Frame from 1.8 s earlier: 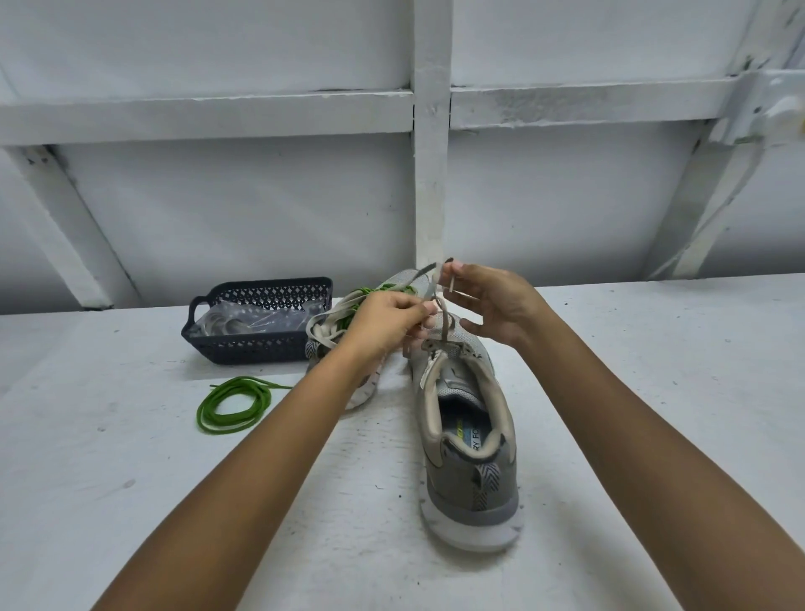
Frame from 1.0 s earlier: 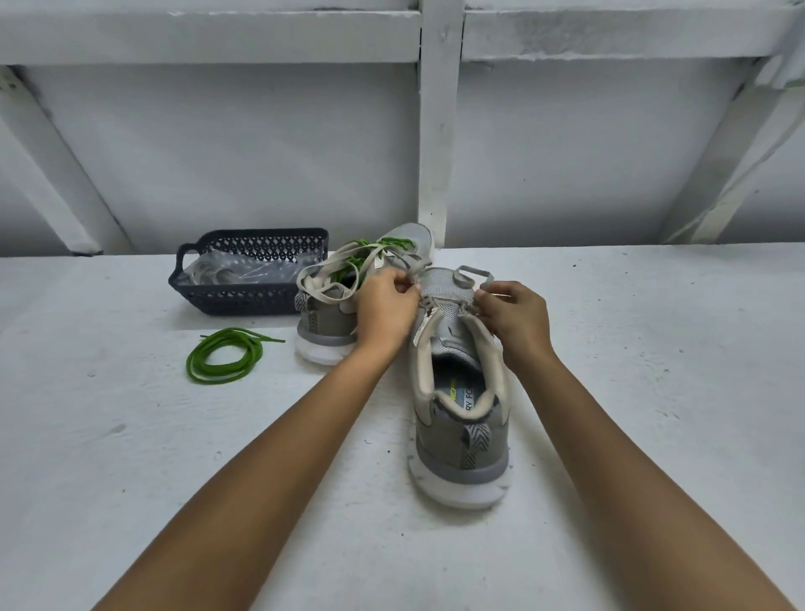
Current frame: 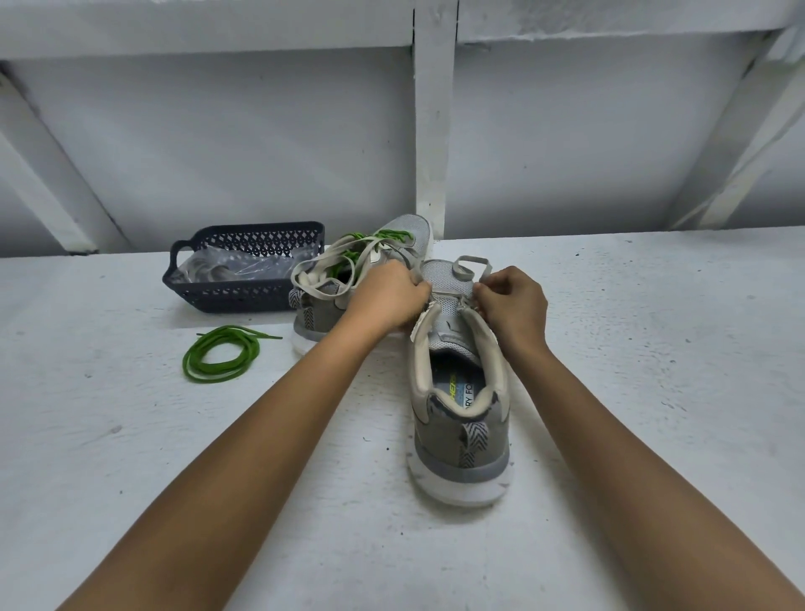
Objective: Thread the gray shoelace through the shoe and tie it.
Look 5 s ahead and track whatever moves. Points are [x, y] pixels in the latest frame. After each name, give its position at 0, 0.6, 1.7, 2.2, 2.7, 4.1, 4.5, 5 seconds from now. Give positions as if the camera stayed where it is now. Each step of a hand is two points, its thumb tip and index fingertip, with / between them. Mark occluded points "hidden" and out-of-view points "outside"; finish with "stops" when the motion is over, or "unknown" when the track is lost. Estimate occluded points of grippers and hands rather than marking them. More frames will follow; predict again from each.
gray shoelace: [447, 291] [441, 292] [420, 282] [415, 277] [422, 279] [439, 261] stops
left hand: [425, 280]/[408, 306] [435, 279]/[431, 309] [416, 283]/[425, 310] [413, 285]/[422, 310] [405, 286]/[412, 297] [434, 245]/[437, 237] [435, 249]/[443, 257] [433, 259]/[433, 248]
right hand: [479, 283]/[482, 286] [450, 303]/[459, 308] [457, 286]/[452, 289] [434, 297]/[438, 296] [446, 282]/[450, 284] [438, 219]/[432, 229] [437, 224]/[427, 230] [434, 265]/[424, 267]

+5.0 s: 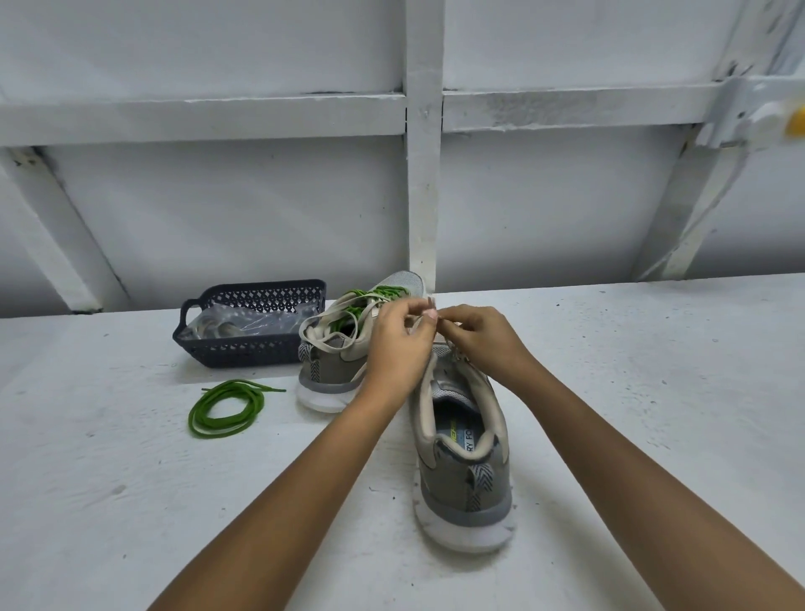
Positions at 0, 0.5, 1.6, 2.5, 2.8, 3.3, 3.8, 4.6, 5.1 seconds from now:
gray shoelace: [433, 317] [425, 317] [417, 346] [435, 325] [431, 350] [452, 355] [452, 330] [450, 387] [429, 369]
left hand: [431, 313]/[429, 303] [459, 346]/[414, 328] [418, 317]/[442, 328] [442, 331]/[428, 315] [412, 317]/[428, 323] [458, 351]/[431, 349] [467, 353]/[455, 386] [435, 342]/[440, 331] [449, 364]/[444, 386]
right hand: [432, 319]/[422, 320] [427, 267]/[419, 281] [427, 339]/[423, 346] [410, 297]/[399, 294] [442, 322]/[430, 310] [438, 323]/[437, 332] [411, 279]/[405, 291] [429, 344]/[421, 351] [416, 282]/[408, 293]

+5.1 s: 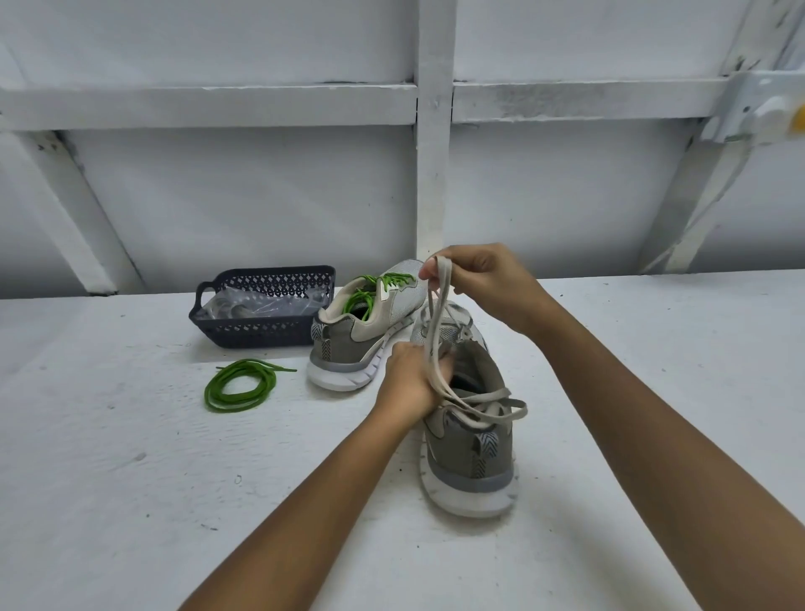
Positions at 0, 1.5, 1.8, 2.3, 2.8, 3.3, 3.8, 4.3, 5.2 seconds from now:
gray shoelace: [436, 346] [445, 375] [444, 376] [442, 398] [450, 389] [437, 353] [372, 345] [418, 330] [471, 340]
left hand: [454, 346]/[449, 367] [430, 317]/[426, 325] [431, 316]/[436, 321] [418, 319]/[439, 321] [414, 325]/[435, 316] [430, 291]/[442, 322] [317, 191]/[328, 193] [418, 200]/[435, 209] [477, 371]/[481, 366]
right hand: [425, 264]/[418, 273] [457, 349]/[450, 357] [460, 347]/[449, 371] [443, 378]/[449, 409] [444, 359]/[438, 394] [431, 275]/[415, 266] [412, 342]/[374, 324] [413, 279]/[412, 310] [520, 249]/[512, 264]

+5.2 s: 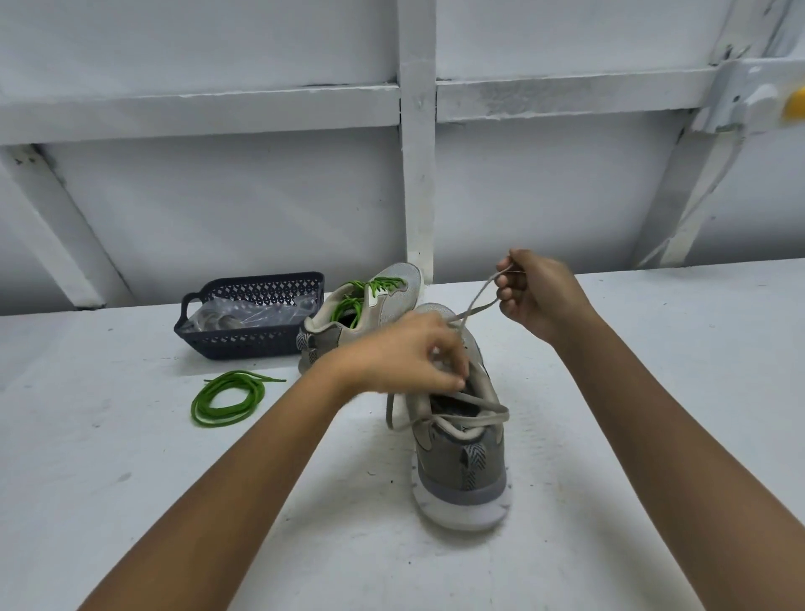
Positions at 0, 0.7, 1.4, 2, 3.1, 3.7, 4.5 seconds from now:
gray shoelace: [460, 346] [407, 336] [429, 360] [434, 348] [437, 355] [436, 362] [401, 364]
left hand: [466, 379]/[471, 373] [368, 289]/[375, 290] [471, 328]/[469, 336] [459, 277]/[460, 290] [445, 344]/[452, 343] [448, 344]/[453, 350] [333, 308]/[339, 313]
right hand: [508, 251]/[500, 267] [502, 276]/[493, 295] [480, 252]/[470, 273] [466, 314]/[457, 322] [470, 328]/[472, 329] [462, 333]/[465, 340] [478, 326]/[474, 333]

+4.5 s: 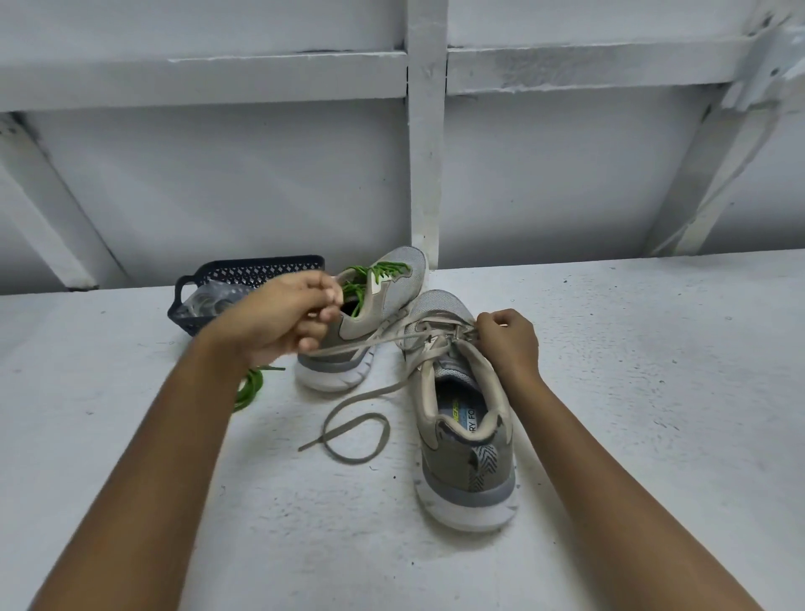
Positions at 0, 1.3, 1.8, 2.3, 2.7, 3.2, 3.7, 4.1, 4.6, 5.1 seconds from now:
gray shoelace: [405, 355] [395, 365] [414, 370] [418, 375] [415, 374] [412, 372] [394, 399] [398, 405] [404, 407] [393, 375]
left hand: [334, 296]/[340, 301] [395, 367]/[390, 374] [427, 326]/[413, 347] [448, 332]/[438, 337] [443, 324]/[436, 329] [445, 326]/[441, 332] [449, 347]/[448, 357] [459, 369]/[454, 378] [417, 376]/[424, 355] [401, 232]/[418, 224]
right hand: [486, 316]/[482, 322] [491, 320]/[488, 337] [481, 326]/[469, 329] [486, 322]/[489, 320] [485, 323]/[485, 320] [474, 320]/[469, 322] [475, 323]/[469, 320] [476, 322]/[468, 329] [478, 324]/[465, 330] [426, 277]/[427, 305]

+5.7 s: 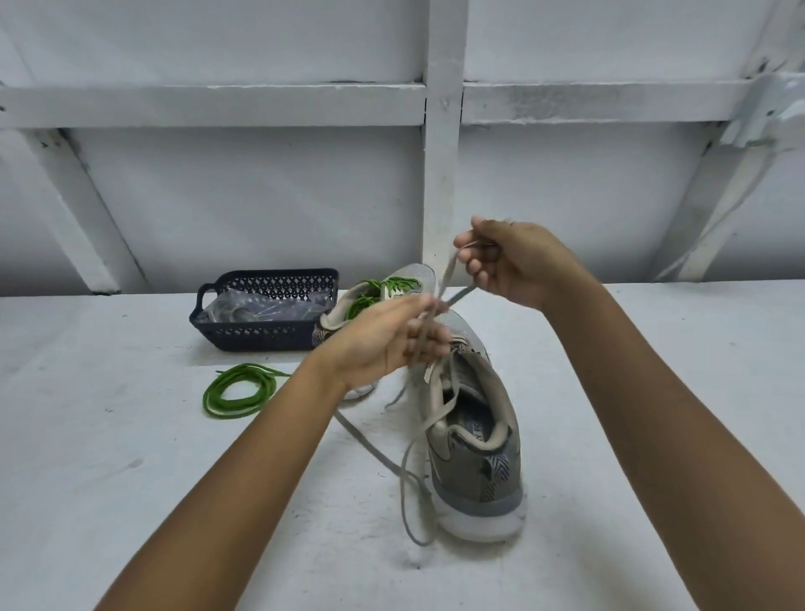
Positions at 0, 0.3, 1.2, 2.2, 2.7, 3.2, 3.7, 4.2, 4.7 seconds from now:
gray shoelace: [434, 372] [428, 376] [434, 386] [438, 406] [440, 405] [434, 408] [447, 376] [448, 366] [451, 369]
left hand: [433, 298]/[449, 312] [416, 303]/[428, 318] [408, 341]/[427, 345] [420, 329]/[419, 334] [431, 338]/[430, 350] [462, 341]/[429, 332] [427, 359]/[432, 347] stops
right hand: [468, 220]/[458, 242] [433, 272]/[434, 305] [449, 274]/[452, 285] [453, 341]/[441, 346] [441, 350]/[432, 344] [447, 346]/[445, 349] [489, 306]/[490, 311] [458, 317]/[465, 326] [475, 330]/[476, 344]

